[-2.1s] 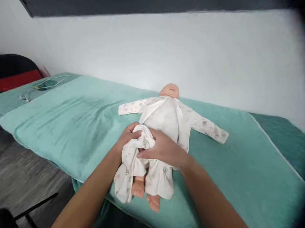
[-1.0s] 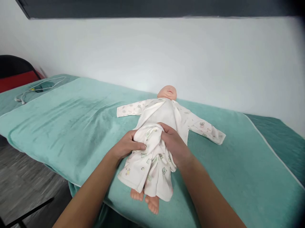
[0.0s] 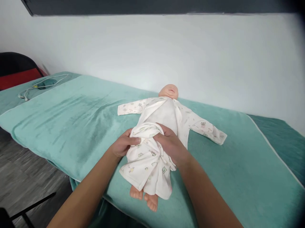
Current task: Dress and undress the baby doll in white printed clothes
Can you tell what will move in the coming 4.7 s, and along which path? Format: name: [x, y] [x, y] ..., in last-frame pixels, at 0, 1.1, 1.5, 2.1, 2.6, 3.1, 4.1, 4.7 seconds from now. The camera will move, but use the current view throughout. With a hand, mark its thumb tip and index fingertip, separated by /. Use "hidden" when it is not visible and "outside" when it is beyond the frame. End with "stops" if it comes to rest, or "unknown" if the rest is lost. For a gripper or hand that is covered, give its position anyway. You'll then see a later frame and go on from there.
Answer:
white printed baby pants: [147, 161] [150, 171] [150, 190] [143, 191] [145, 188] [143, 184] [146, 163] [143, 163]
left hand: [141, 141]/[148, 134] [144, 169]/[151, 156] [140, 201]/[145, 173] [129, 189]/[132, 182] [129, 185]/[131, 181] [128, 158]/[126, 166] [131, 126]/[125, 137] [136, 117]/[135, 128]
right hand: [148, 134]/[143, 128] [148, 161]/[146, 155] [146, 173]/[156, 171] [148, 173]/[158, 168] [146, 171]/[154, 168] [144, 176]/[148, 167] [152, 145]/[158, 146] [147, 152]/[147, 153]

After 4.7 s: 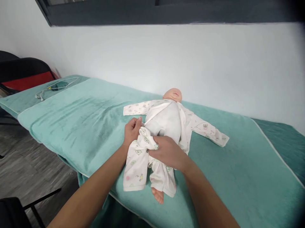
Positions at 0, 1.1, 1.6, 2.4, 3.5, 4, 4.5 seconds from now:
white printed baby pants: [147, 161] [150, 159] [152, 159] [154, 161] stops
left hand: [141, 117]/[140, 127] [137, 154]/[134, 161] [139, 126]/[137, 127] [150, 113]/[145, 117] [127, 117]/[123, 113] [123, 116]/[120, 114] [124, 122]/[125, 118]
right hand: [151, 149]/[151, 151] [152, 141]/[150, 143] [168, 137]/[168, 135] [185, 127]/[187, 125] [194, 128]/[196, 134] [232, 151]/[238, 152] [217, 153]/[216, 148]

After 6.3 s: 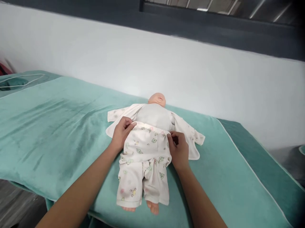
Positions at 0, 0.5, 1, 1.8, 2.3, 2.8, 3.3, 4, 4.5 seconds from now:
left hand: [135, 123]/[131, 124] [135, 126]/[135, 131] [134, 134]/[136, 130] [137, 137]/[137, 133] [139, 131]/[135, 131] [142, 127]/[137, 126] [144, 133]/[142, 126] [139, 127]/[143, 125] [146, 133]/[147, 127]
right hand: [169, 134]/[170, 135] [166, 141]/[166, 139] [166, 144]/[168, 144] [167, 139]/[169, 133] [165, 137]/[165, 131] [166, 131]/[164, 126] [162, 129]/[163, 123] [162, 132]/[163, 122] [163, 132]/[164, 123]

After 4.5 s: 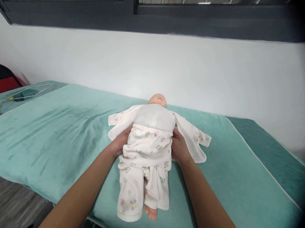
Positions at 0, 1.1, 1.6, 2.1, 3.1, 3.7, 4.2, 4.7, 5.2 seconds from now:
white printed baby pants: [147, 165] [147, 166] [147, 168] [145, 171] [146, 160] [145, 161] [146, 161] [146, 160] [145, 159]
left hand: [144, 136]/[146, 130] [143, 131]/[142, 128] [137, 133]/[135, 124] [138, 133]/[137, 131] [143, 120]/[143, 117] [140, 111]/[137, 113] [141, 114]/[139, 113] [138, 126]/[138, 127] [138, 134]/[142, 129]
right hand: [163, 134]/[164, 124] [164, 132]/[163, 126] [171, 131]/[173, 129] [164, 143]/[168, 139] [165, 125]/[167, 129] [161, 114]/[165, 119] [165, 116]/[164, 115] [168, 125]/[169, 133] [164, 134]/[164, 131]

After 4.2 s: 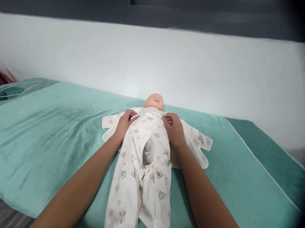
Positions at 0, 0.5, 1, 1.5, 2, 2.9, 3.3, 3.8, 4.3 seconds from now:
white printed baby pants: [144, 168] [144, 168] [143, 167] [141, 163] [139, 165] [141, 164] [143, 165] [147, 165] [147, 165]
left hand: [138, 116]/[136, 114] [135, 130]/[135, 130] [135, 138]/[140, 133] [137, 132]/[141, 131] [137, 135]/[141, 130] [136, 136]/[140, 129] [137, 139]/[142, 130] [140, 136]/[144, 128] [138, 133]/[143, 129]
right hand: [164, 118]/[164, 117] [168, 128]/[169, 137] [163, 139]/[164, 135] [162, 132]/[158, 134] [156, 142]/[154, 131] [158, 146]/[154, 134] [157, 140]/[154, 131] [157, 137]/[157, 128] [161, 132]/[160, 124]

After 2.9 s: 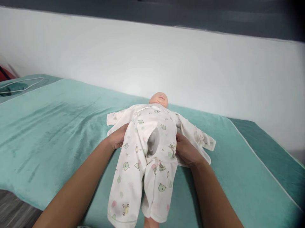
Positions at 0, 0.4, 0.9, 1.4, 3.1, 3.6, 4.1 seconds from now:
white printed baby pants: [147, 161] [148, 162] [153, 163] [153, 163] [151, 163] [152, 166] [152, 166]
right hand: [164, 143]/[160, 132] [162, 138]/[159, 130] [163, 135]/[162, 127] [167, 131]/[165, 122] [165, 127]/[162, 122] unknown

